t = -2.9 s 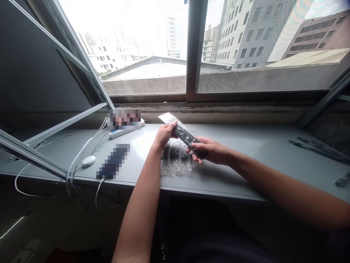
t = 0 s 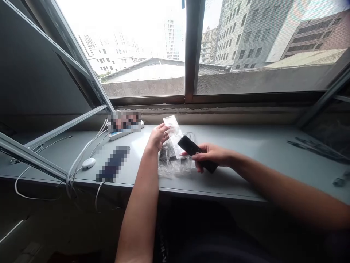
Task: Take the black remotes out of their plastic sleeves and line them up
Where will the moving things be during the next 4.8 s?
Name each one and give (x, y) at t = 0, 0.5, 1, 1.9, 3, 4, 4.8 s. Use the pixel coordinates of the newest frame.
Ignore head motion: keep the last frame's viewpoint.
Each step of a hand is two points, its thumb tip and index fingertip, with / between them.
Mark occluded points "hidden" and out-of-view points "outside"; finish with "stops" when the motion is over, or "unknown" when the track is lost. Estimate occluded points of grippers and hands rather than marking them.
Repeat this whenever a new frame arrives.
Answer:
black remote control: (197, 153) (199, 145) (202, 142) (201, 139) (196, 138) (188, 132) (197, 130)
clear plastic sleeve: (174, 135) (148, 149) (143, 152) stops
left hand: (170, 126)/(169, 124) (148, 136)/(147, 130) (157, 125)/(154, 123) (170, 131)/(172, 133) (184, 128)/(186, 133) (172, 120)/(176, 123) (171, 121)/(175, 124)
right hand: (192, 159)/(182, 157) (192, 146)/(185, 145) (198, 132)/(188, 140) (200, 132)/(191, 132) (196, 131)/(190, 139) (190, 144)/(189, 140) (190, 144)/(191, 139)

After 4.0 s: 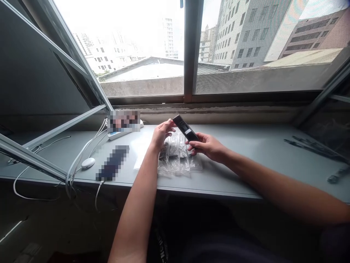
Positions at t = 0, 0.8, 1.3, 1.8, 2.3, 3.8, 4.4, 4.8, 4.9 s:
black remote control: (187, 131) (196, 129) (195, 131) (198, 134) (198, 133) (200, 147) stops
left hand: (172, 120)/(175, 123) (171, 121)/(174, 123) (171, 121)/(174, 124) (171, 122)/(173, 123) (172, 124)/(175, 127) (170, 122)/(174, 127) (167, 125)/(169, 127) stops
right hand: (189, 143)/(188, 139) (189, 143)/(190, 139) (197, 137)/(189, 135) (198, 132)/(192, 132) (199, 129)/(194, 133) (195, 142)/(195, 137) (190, 158)/(187, 149) (190, 157)/(193, 158) (190, 156)/(194, 157)

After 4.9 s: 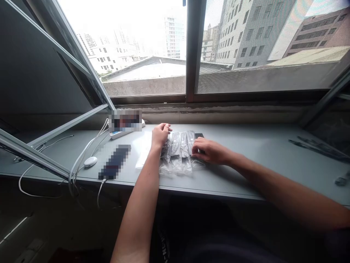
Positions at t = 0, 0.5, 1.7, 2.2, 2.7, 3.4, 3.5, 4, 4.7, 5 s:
black remote control: (192, 145) (197, 142) (186, 135) (190, 140) (191, 141) (193, 142) (193, 143) stops
clear plastic sleeve: (193, 150) (197, 143) (190, 139) (194, 146) (195, 147) (193, 142) (192, 142) (191, 142) (187, 137) (186, 134)
left hand: (168, 124)/(171, 127) (171, 124)/(173, 126) (176, 122)/(175, 123) (178, 123)/(177, 124) (178, 121)/(183, 127) (179, 122)/(181, 131) (178, 122)/(180, 132) (180, 123)/(181, 135) stops
right hand: (192, 155)/(195, 157) (196, 139)/(198, 140) (197, 142)/(195, 138) (191, 145)/(189, 147) (191, 148)/(189, 149) (192, 148)/(191, 150) (191, 147)/(190, 150) (192, 146)/(190, 148) stops

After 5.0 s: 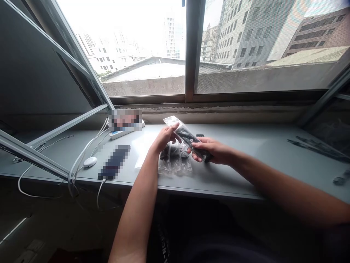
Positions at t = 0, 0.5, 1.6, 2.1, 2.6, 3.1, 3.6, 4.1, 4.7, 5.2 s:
black remote control: (194, 144) (195, 145) (205, 132) (200, 139) (196, 150) (196, 149) (197, 143) (197, 143) (199, 140) (200, 140)
clear plastic sleeve: (185, 134) (182, 131) (165, 122) (170, 124) (172, 138) (173, 139) (163, 136) (143, 151) (147, 150) (140, 152)
left hand: (180, 123)/(180, 136) (180, 123)/(180, 136) (162, 119)/(163, 121) (173, 124)/(176, 125) (158, 120)/(163, 121) (162, 121)/(164, 124) (160, 128)/(162, 124) (141, 137)/(143, 138) (155, 144)/(150, 137) (167, 130)/(163, 124)
right hand: (192, 145)/(189, 147) (191, 145)/(190, 147) (198, 131)/(197, 132) (194, 139)/(188, 139) (192, 155)/(187, 158) (192, 154)/(186, 155) (191, 147)/(186, 147) (191, 147)/(186, 148) (193, 140)/(187, 140) (195, 138)/(189, 138)

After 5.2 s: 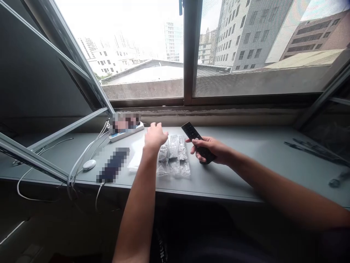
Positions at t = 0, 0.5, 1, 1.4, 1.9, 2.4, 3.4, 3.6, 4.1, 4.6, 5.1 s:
black remote control: (198, 142) (200, 139) (198, 136) (194, 138) (196, 148) (193, 137) (192, 149) stops
left hand: (166, 133)/(162, 127) (167, 126)/(168, 128) (172, 129)/(173, 131) (173, 129)/(175, 131) stops
right hand: (192, 141)/(187, 141) (199, 131)/(190, 135) (199, 131)/(192, 134) (194, 141)/(191, 134) (193, 143)/(191, 144) (193, 139)/(190, 127) (188, 151)/(187, 145) (188, 152)/(185, 146) (187, 166)/(182, 168) (187, 169)/(180, 168) (186, 165)/(179, 166)

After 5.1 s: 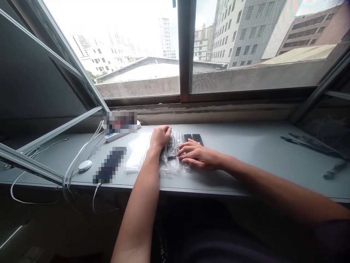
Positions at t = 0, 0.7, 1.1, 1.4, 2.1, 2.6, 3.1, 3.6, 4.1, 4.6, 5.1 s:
black remote control: (179, 147) (178, 147) (180, 141) (179, 140) (183, 138) (188, 137) (187, 139) stops
clear plastic sleeve: (180, 154) (178, 152) (182, 143) (182, 141) (188, 143) (191, 142) (189, 142) (186, 139) (186, 139) (185, 137) (183, 136)
left hand: (171, 128)/(172, 131) (171, 127)/(172, 130) (169, 122)/(172, 126) (171, 121)/(173, 125) (175, 122)/(173, 123) (174, 120)/(176, 126) (174, 119)/(177, 128) (172, 119)/(178, 124) (175, 121)/(181, 123) (175, 121)/(181, 127) (174, 120)/(179, 126)
right hand: (183, 163)/(177, 165) (183, 159)/(181, 161) (191, 139)/(186, 141) (190, 142)/(187, 143) (197, 134)/(190, 137) (186, 140)/(189, 145) (187, 142)/(190, 146) stops

